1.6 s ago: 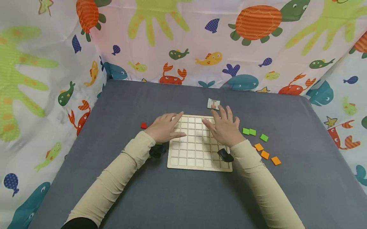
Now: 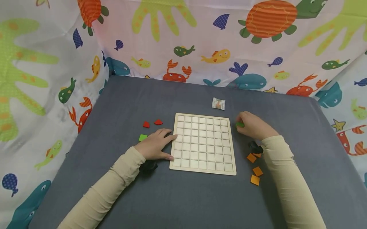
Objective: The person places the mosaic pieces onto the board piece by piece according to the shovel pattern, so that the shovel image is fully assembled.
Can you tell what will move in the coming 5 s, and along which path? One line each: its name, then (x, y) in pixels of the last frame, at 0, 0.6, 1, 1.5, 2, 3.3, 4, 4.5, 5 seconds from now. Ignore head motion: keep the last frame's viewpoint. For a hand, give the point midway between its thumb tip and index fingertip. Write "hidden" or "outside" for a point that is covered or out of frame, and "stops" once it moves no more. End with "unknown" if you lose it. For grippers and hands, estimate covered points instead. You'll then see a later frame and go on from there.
green square tile: (240, 125) (201, 117) (194, 118) stops
green square tile: (258, 135) (258, 135) (258, 135) (258, 135) (258, 135) (257, 134) (236, 123) (208, 121) (201, 120)
right hand: (238, 124) (200, 118) (193, 120) (194, 121) (195, 117) (255, 135) (236, 124) (209, 121) (202, 122)

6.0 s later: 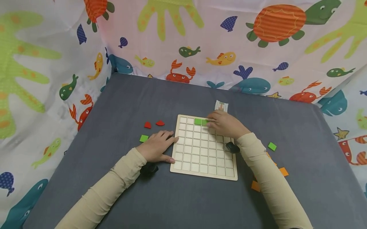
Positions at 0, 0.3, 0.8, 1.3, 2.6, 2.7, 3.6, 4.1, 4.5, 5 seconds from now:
green square tile: (272, 146) hidden hidden hidden (239, 121) (233, 122) (213, 123) stops
right hand: (208, 122) (225, 123) (256, 134) (266, 143) (237, 124) (231, 124) (212, 125) (210, 125) (233, 130) (269, 156)

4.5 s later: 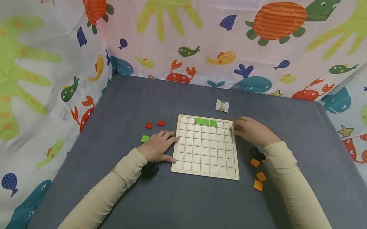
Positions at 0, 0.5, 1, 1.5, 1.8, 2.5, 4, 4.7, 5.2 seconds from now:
orange square tile: (285, 172) (285, 172) (286, 168) (282, 163) (261, 147) (208, 127) (205, 129) stops
right hand: (234, 130) (271, 155) (280, 166) (279, 163) (257, 149) (207, 129) (219, 134) (266, 155) (268, 161)

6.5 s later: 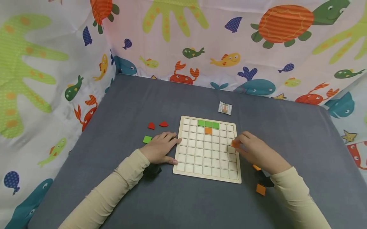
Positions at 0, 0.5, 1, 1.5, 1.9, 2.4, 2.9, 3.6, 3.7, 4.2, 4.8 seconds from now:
orange square tile: (235, 144) (210, 140) (207, 138) stops
orange square tile: (269, 157) (269, 157) (269, 157) (269, 157) (269, 156) (269, 156) (269, 156) (248, 139) (242, 138) (216, 141) (208, 144)
right hand: (235, 148) (211, 143) (208, 140) (210, 141) (238, 142) (267, 156) (266, 157) (247, 143) (241, 142) (216, 144) (209, 147)

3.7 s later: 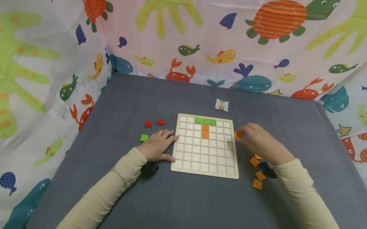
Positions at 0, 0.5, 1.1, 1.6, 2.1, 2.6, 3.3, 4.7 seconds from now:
orange square tile: (238, 135) (212, 138) (205, 141) stops
orange square tile: (257, 156) (257, 156) (257, 156) (257, 156) (258, 155) (259, 154) (262, 154) (200, 149)
right hand: (238, 139) (213, 141) (206, 144) (206, 144) (229, 140) (259, 156) (261, 156) (203, 151)

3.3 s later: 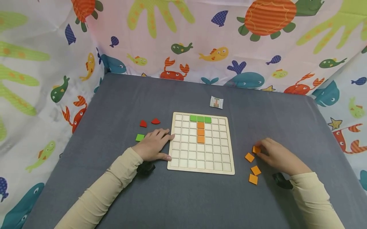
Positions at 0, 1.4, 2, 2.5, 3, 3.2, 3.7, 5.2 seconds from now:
orange square tile: (256, 149) (196, 147) (193, 146) stops
orange square tile: (249, 157) (249, 157) (249, 157) (250, 157) (250, 156) (250, 156) (249, 156) (207, 149)
right hand: (256, 152) (198, 149) (195, 148) (203, 145) (241, 152) (249, 158) (248, 159) (209, 151)

